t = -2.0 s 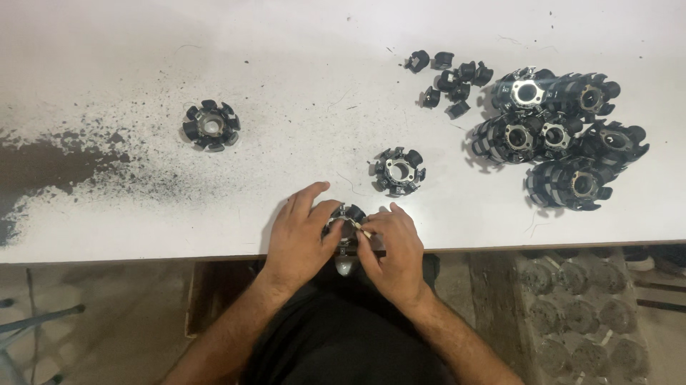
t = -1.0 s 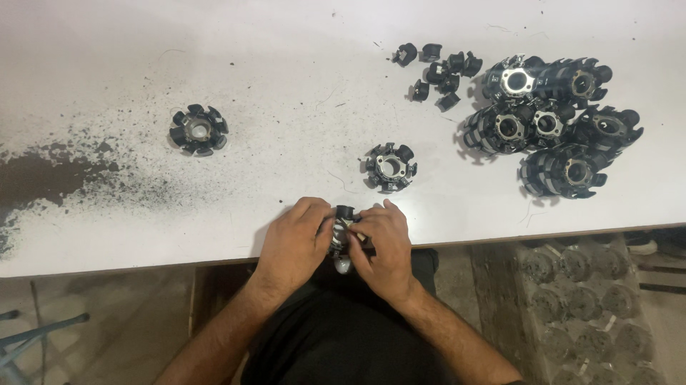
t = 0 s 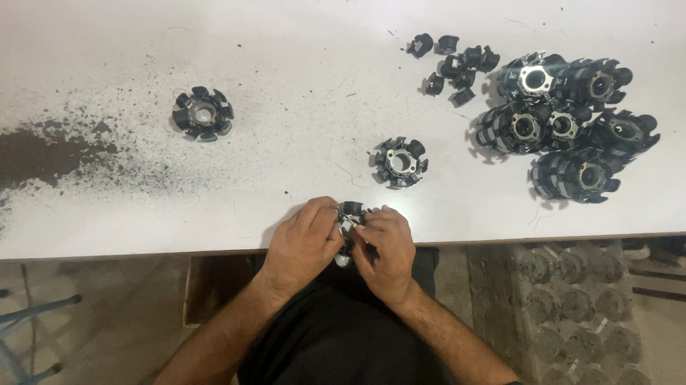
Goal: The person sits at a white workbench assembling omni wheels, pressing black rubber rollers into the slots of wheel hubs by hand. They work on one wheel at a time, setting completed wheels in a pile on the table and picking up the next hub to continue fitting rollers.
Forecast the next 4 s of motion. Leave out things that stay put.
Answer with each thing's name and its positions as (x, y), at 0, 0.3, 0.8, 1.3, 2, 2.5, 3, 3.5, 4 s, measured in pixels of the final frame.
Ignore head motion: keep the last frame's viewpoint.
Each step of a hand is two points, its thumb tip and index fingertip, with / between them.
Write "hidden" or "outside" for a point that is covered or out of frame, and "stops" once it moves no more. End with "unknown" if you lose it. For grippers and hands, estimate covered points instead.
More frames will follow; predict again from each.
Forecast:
small knife with pale handle: (357, 228) (377, 219) (417, 196) (393, 212) (370, 207) (365, 218) (363, 218) (362, 218) (373, 217)
black slotted wheel hub with metal center: (347, 227) (359, 222) (412, 173) stops
black slotted wheel hub with metal center: (203, 114) (203, 114) (274, 164) (343, 208) stops
left hand: (335, 223)/(334, 209) (321, 210)/(317, 200) (284, 203)/(246, 118) (359, 227)/(334, 188) (345, 232)/(345, 212) (338, 212)/(337, 202) (345, 210)/(340, 206) (344, 210)/(338, 208) (336, 204)/(329, 188)
right hand: (354, 235)/(360, 228) (372, 224)/(377, 219) (414, 201)/(422, 196) (389, 217)/(398, 212) (366, 210)/(372, 197) (358, 221)/(362, 211) (359, 221)/(361, 212) (359, 220)/(361, 210) (367, 215)/(371, 206)

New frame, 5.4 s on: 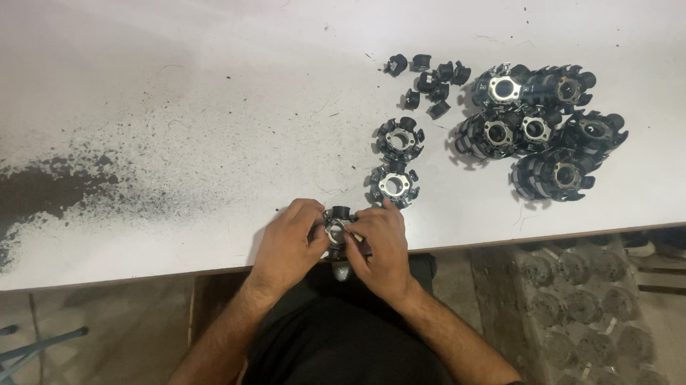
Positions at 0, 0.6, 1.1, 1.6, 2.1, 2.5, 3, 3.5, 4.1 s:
small knife with pale handle: (355, 235) (350, 232) (464, 197) (461, 200) (460, 196) (462, 201) (513, 216) (585, 200) (465, 188)
black slotted wheel hub with metal center: (337, 232) (337, 231) (345, 216) (380, 186) (390, 177) (401, 105) (455, 209) (508, 159) (517, 153)
black slotted wheel hub with metal center: (400, 139) (400, 139) (400, 139) (400, 139) (400, 139) (411, 113) hidden hidden hidden
left hand: (319, 228)/(318, 218) (323, 226)/(313, 210) (371, 235)/(347, 180) (377, 224)/(346, 153) (410, 204)/(401, 148) (414, 136)/(411, 78) (460, 239)/(485, 183) (516, 192)/(525, 120) (259, 309)/(257, 280)
right hand: (347, 237)/(347, 228) (349, 237)/(348, 226) (464, 199)/(473, 194) (459, 202)/(468, 197) (456, 200)/(467, 195) (458, 203)/(466, 198) (506, 218)/(526, 216) (578, 197)/(588, 197) (458, 194)/(459, 190)

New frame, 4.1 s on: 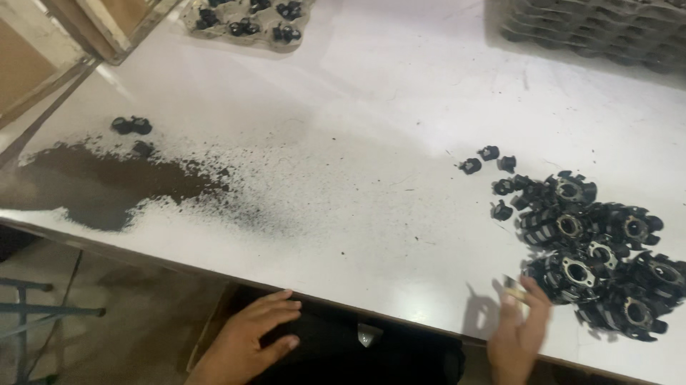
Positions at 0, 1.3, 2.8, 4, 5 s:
small knife with pale handle: (518, 291) (449, 295) (405, 290) (394, 320) (389, 324)
small black roller piece: (143, 149) (390, 236) (388, 298) stops
left hand: (295, 341)/(300, 313) (404, 291)/(399, 253) (377, 311)/(374, 304) stops
right hand: (510, 295)/(511, 291) (449, 303)/(448, 297) (385, 312)/(400, 295) (389, 324)/(395, 315) (385, 328)/(391, 324)

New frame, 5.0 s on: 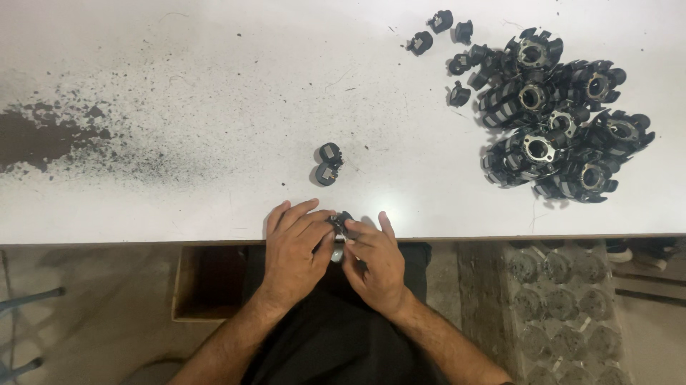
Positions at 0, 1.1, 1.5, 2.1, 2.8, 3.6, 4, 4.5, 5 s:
small knife with pale handle: (349, 244) (354, 200) (350, 202) (364, 226) (350, 241) (382, 203) (359, 200) (359, 199) (365, 199)
left hand: (330, 236)/(334, 227) (323, 230)/(324, 219) (332, 227)/(332, 217) (328, 231)/(322, 227) (333, 235)/(326, 230) (290, 211)/(278, 181) (330, 233)/(327, 209) (307, 223)/(302, 215) (308, 219)/(304, 214)
right hand: (347, 248)/(351, 244) (338, 231)/(349, 210) (337, 237)/(345, 214) (354, 240)/(359, 235) (347, 250)/(350, 244) (364, 238)/(374, 216) (341, 231)/(353, 209) (340, 228)/(354, 211) (344, 228)/(360, 208)

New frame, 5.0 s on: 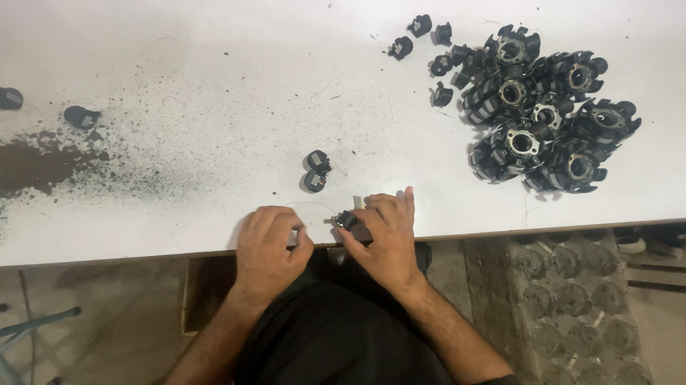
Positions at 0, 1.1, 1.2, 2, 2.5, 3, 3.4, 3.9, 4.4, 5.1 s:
small knife with pale handle: (359, 203) (348, 197) (349, 202) (353, 245) (351, 246) (350, 251) (347, 244) (344, 240) (350, 207) (349, 214)
small black roller piece: (345, 220) (367, 173) stops
small black roller piece: (314, 182) (331, 215) (334, 218) (339, 224) (340, 225) (339, 226) (339, 227) (338, 226) (342, 226) (335, 227)
left hand: (305, 227)/(300, 222) (319, 233)/(323, 194) (322, 232)/(329, 207) (331, 238)/(329, 231) (337, 240)/(334, 237) (329, 238)/(328, 230) (330, 239)/(331, 232) (324, 237)/(323, 229) (335, 225)/(333, 219) (327, 237)/(327, 228)
right hand: (341, 233)/(355, 213) (330, 230)/(341, 206) (333, 232)/(344, 210) (348, 247)/(351, 239) (348, 248)/(350, 240) (348, 251)/(352, 247) (346, 251)/(347, 247) (344, 248)/(342, 245) (341, 243)/(347, 216) (339, 243)/(345, 221)

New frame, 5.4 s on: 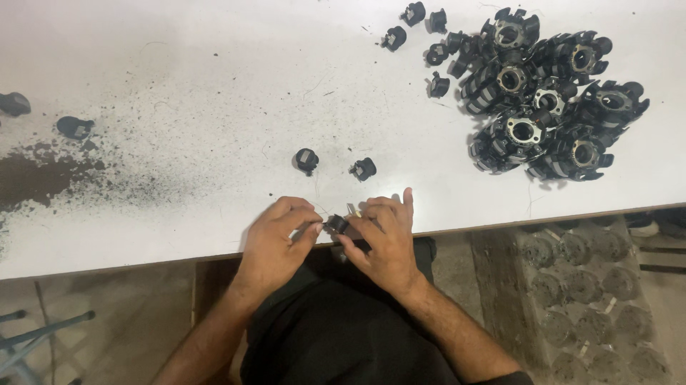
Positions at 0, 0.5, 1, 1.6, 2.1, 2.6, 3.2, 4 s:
small knife with pale handle: (354, 211) (346, 241) (352, 235) (350, 232) (368, 205) (355, 199) (360, 202) (352, 239)
small black roller piece: (336, 225) (340, 223) (341, 223) (343, 223) (403, 167) stops
small black roller piece: (307, 160) (307, 160) (307, 160) (307, 160) (307, 153) (337, 217) stops
left hand: (316, 227)/(317, 222) (331, 233)/(323, 232) (333, 232)/(326, 234) (335, 231)/(330, 234) (321, 154)/(304, 152) (322, 195)/(319, 175) (329, 232)/(327, 222) (333, 231)/(333, 228)
right hand: (341, 241)/(348, 220) (346, 246)/(350, 239) (352, 241)/(358, 242) (351, 239)/(352, 235) (372, 224)/(360, 215) (339, 231)/(350, 210) (343, 232)/(355, 214) (350, 243)/(350, 236)

